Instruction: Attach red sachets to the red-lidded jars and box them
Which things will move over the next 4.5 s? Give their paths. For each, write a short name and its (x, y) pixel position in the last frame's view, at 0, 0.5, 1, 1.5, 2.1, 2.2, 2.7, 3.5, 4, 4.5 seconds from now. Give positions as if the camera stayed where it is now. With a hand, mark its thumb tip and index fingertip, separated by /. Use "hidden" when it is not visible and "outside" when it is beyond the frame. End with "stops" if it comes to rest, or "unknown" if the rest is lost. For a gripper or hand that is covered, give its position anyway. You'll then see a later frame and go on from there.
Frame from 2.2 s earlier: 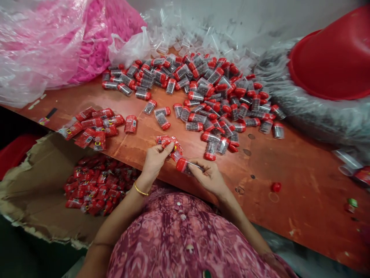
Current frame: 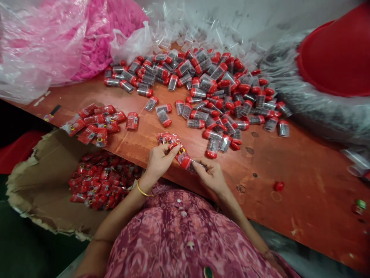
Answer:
red-lidded clear jar: (190, 165) (186, 158) (183, 153) (184, 151) (182, 150) (180, 151) (182, 147) (157, 157) hidden hidden
red printed sachet: (178, 151) (179, 144) (178, 143) (179, 142) (178, 144) (175, 143) (176, 138) (153, 154) hidden hidden
red-lidded clear jar: (212, 149) (212, 149) (212, 149) (212, 149) (212, 149) (212, 149) (212, 149) (212, 149) (195, 142) (195, 141)
left hand: (180, 147)/(180, 153) (187, 152)/(179, 144) (188, 149)/(187, 149) (188, 150)/(189, 155) (189, 150)/(190, 149) (186, 146)/(186, 145) (180, 145)/(184, 151) (162, 152)/(166, 155) (125, 156)/(122, 151) (173, 139)/(175, 137)
right hand: (192, 163)/(187, 167) (191, 157)/(184, 158) (187, 158)/(183, 155) (188, 154)/(184, 156) (186, 157)/(183, 156) (186, 158)/(181, 155) (187, 156)/(183, 155) (181, 155)/(184, 160) (205, 147)/(199, 138) (192, 147)/(189, 142)

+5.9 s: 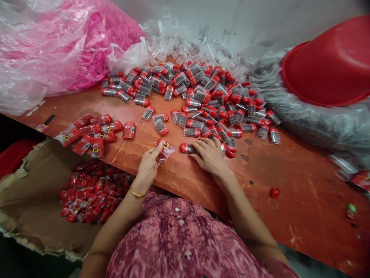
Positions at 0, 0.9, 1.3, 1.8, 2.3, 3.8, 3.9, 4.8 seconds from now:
red-lidded clear jar: (188, 148) (185, 169) (182, 163) (177, 156) (176, 155) hidden hidden hidden
red printed sachet: (165, 149) (167, 152) (169, 151) (168, 143) (169, 142) hidden hidden hidden
red-lidded clear jar: (207, 146) (207, 146) (207, 146) (207, 146) (207, 146) (204, 147) (197, 149) (186, 153)
left hand: (165, 142)/(165, 148) (170, 146)/(169, 152) (174, 149)/(172, 151) (177, 150)/(172, 149) (177, 152)/(176, 152) unknown
right hand: (194, 152)/(192, 145) (191, 166)/(190, 173) (187, 162)/(185, 167) (186, 158)/(180, 160) (183, 158)/(178, 158) (199, 147)/(201, 142) (195, 149)/(196, 144) (168, 152)/(167, 151)

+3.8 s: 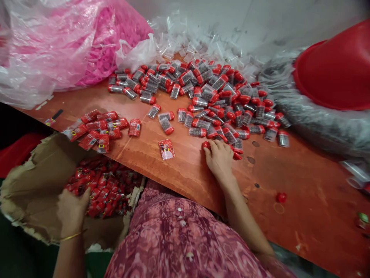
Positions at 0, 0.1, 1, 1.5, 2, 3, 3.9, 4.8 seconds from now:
red-lidded clear jar: (209, 147) (202, 148) (191, 152) (191, 152) (188, 151) (187, 170) (184, 163) (184, 154)
red printed sachet: (166, 149) (166, 149) (169, 143) (173, 147) (165, 148) (174, 151) (176, 148) (180, 144)
right hand: (204, 146)/(206, 141) (199, 149)/(200, 143) (173, 151)/(171, 149) (178, 153)/(177, 162) (190, 156)/(190, 145) (194, 162)/(193, 182) (193, 160)/(186, 173) (194, 157)/(185, 160)

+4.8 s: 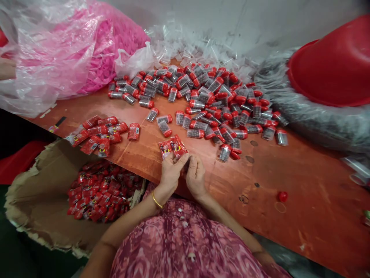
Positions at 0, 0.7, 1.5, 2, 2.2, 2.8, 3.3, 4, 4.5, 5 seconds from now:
red printed sachet: (178, 147) (169, 148) hidden hidden hidden hidden hidden hidden hidden hidden
red-lidded clear jar: (224, 153) (224, 153) (212, 150) (195, 152) (194, 151) (197, 152) (197, 152) (194, 153) (194, 165) (191, 163)
red printed sachet: hidden hidden (166, 150) (168, 150) (168, 150) (172, 148) (170, 154) (168, 150) (175, 155) (176, 152)
right hand: (191, 159)/(184, 162) (186, 164)/(180, 159) (211, 154)/(213, 147) (197, 162)/(195, 157) (191, 161)/(187, 157) (179, 152)/(174, 153) (178, 154)/(176, 163) (194, 156)/(196, 153) (195, 166)/(193, 165) (190, 162)/(190, 160)

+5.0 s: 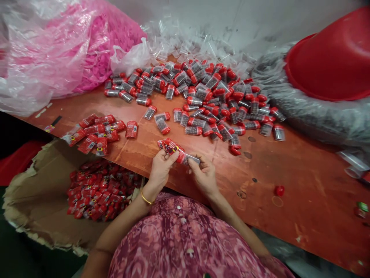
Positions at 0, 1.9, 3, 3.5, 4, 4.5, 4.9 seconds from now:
red-lidded clear jar: hidden (218, 153) (194, 162) (192, 158) (197, 152) stops
left hand: (183, 152)/(177, 151) (127, 170)/(126, 164) (193, 166)/(192, 154) (190, 163)/(195, 162) (167, 148)/(168, 146) (171, 147)/(171, 139) (175, 154)/(174, 155)
right hand: (188, 159)/(188, 157) (206, 155)/(217, 145) unknown

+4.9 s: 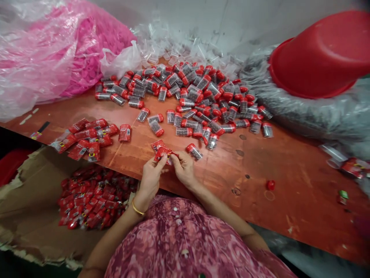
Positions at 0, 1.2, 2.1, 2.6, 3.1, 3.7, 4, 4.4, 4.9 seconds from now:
red-lidded clear jar: (194, 151) (188, 167) (187, 168) (184, 162) (177, 161) (169, 158) (166, 158) hidden hidden
left hand: (169, 156)/(169, 157) (168, 151)/(167, 155) (169, 153)/(169, 159) (176, 157)/(171, 153) (175, 156)/(175, 156) (177, 160)/(178, 165) (174, 164)/(175, 165) unknown
right hand: (171, 155)/(168, 161) (189, 170)/(187, 166) (189, 171)/(188, 164) (185, 166)/(185, 160) (177, 165)/(176, 160) (175, 165)/(179, 166) (171, 170)/(180, 171) (207, 145)/(210, 139) (199, 144)/(204, 136)

